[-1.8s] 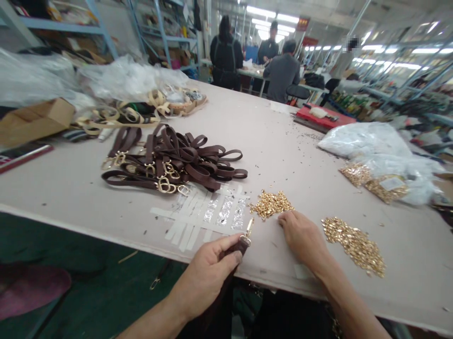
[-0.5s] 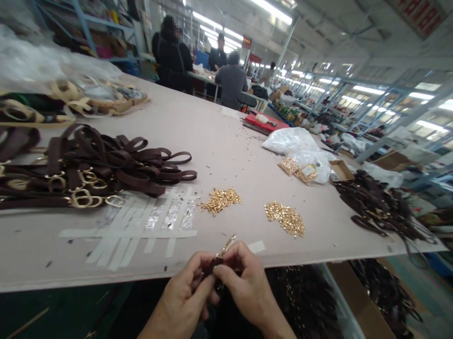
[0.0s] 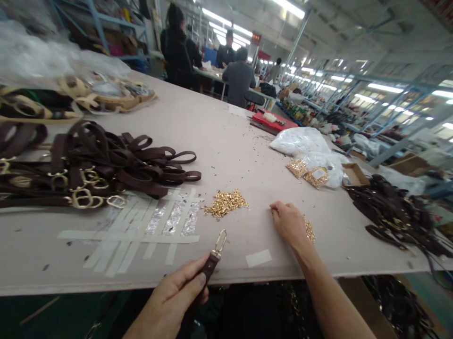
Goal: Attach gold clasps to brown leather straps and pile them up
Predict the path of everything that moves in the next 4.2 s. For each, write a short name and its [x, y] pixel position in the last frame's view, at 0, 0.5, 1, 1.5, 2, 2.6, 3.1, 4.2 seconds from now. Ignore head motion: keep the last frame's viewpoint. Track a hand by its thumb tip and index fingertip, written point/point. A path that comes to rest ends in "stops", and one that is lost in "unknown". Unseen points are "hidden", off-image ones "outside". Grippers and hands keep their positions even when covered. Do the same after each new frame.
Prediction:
brown leather strap with gold clasp: [208, 269] [208, 259] [201, 278] hidden hidden hidden hidden hidden
brown leather strap with gold clasp: [35, 201] [35, 201] [35, 201] [35, 201] outside [87, 300] [170, 253] [207, 275]
left hand: [209, 269]/[214, 257] [212, 267]/[217, 259] [204, 281]/[217, 271] [164, 263]/[177, 247] [60, 217]/[66, 212] [122, 246]/[139, 238] [176, 264]/[181, 249] [211, 282]/[219, 259]
right hand: [275, 210]/[271, 207] [242, 241]/[243, 240] [219, 276]/[220, 279] unknown

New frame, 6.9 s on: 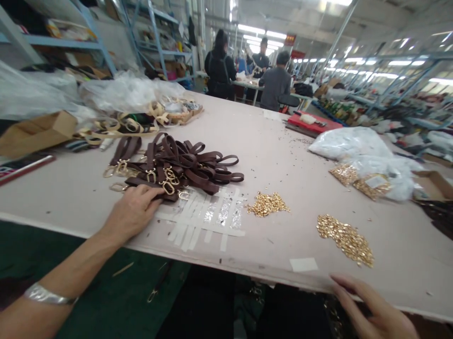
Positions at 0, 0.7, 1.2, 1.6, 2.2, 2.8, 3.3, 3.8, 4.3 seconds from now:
brown leather strap with gold clasp: [144, 185] [157, 221] [140, 248] [116, 282] [225, 276] [245, 273] [258, 252] [254, 243] [252, 247]
left hand: [159, 198]/[164, 191] [146, 221]/[155, 212] [149, 214]/[143, 201] [148, 241]/[160, 232] [234, 277]/[245, 266] [242, 279]/[256, 266] [253, 260]/[257, 249] [258, 256]/[258, 245] [261, 259]/[262, 251]

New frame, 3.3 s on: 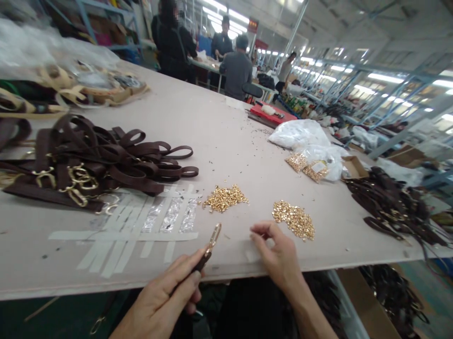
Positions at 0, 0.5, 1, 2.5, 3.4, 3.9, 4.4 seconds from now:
brown leather strap with gold clasp: [201, 264] [199, 255] [201, 257] hidden hidden hidden hidden
brown leather strap with gold clasp: [46, 195] [46, 195] [46, 195] [54, 195] [70, 262] [85, 323] [149, 308]
left hand: [199, 270]/[208, 254] [204, 266]/[208, 250] [207, 268]/[211, 257] [73, 211]/[93, 201] unknown
right hand: [254, 237]/[253, 233] [276, 214]/[272, 212] [218, 262]/[217, 262] [297, 277]/[295, 265] [212, 218]/[209, 221] [212, 227]/[211, 231] [177, 285]/[178, 283]

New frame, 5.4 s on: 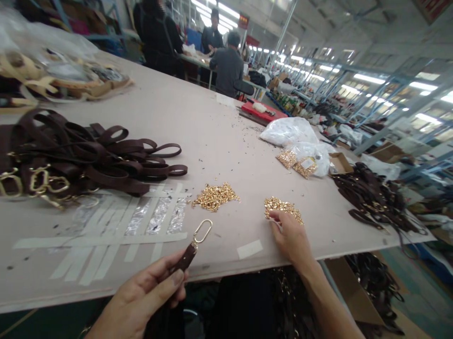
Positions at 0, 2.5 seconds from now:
left hand: [184, 273]/[187, 256] [37, 200]/[70, 181]
right hand: [272, 223]/[268, 217] [254, 254]/[249, 241]

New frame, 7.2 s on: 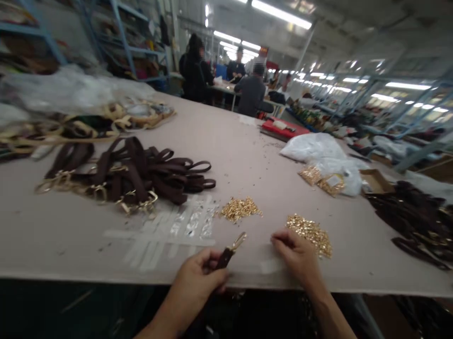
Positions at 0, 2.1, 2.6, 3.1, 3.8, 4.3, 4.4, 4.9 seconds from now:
brown leather strap with gold clasp: hidden [125, 152] [118, 148] [110, 143] [167, 290] [212, 290] [215, 288] [221, 293]
left hand: [231, 278]/[228, 268] [113, 180]/[126, 168] unknown
right hand: [272, 242]/[270, 242] [216, 226]/[209, 224] [204, 223]/[208, 221] [211, 221]/[212, 225] [242, 262]/[242, 258] [233, 296]/[232, 291] [232, 298]/[232, 295] [228, 300]/[227, 302]

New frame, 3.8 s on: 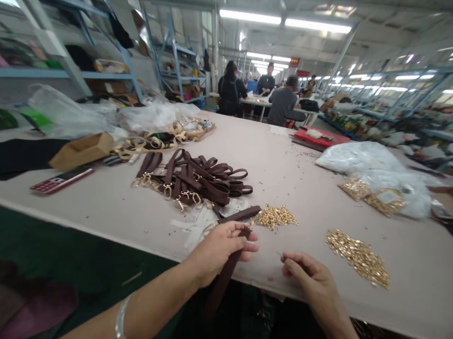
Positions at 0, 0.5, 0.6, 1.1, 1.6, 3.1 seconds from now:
brown leather strap with gold clasp: [229, 266] [261, 278] [264, 277] [269, 283] [273, 286] [268, 276]
left hand: [250, 240]/[252, 231] [271, 285]/[279, 267] [275, 291]/[282, 273] [277, 292]/[287, 280] [286, 293]/[289, 282] [279, 282]/[278, 278]
right hand: [287, 260]/[285, 259] [281, 289]/[278, 286] [280, 290]/[278, 289] [277, 291]/[275, 294] [287, 289]/[296, 291] [282, 283]/[279, 283]

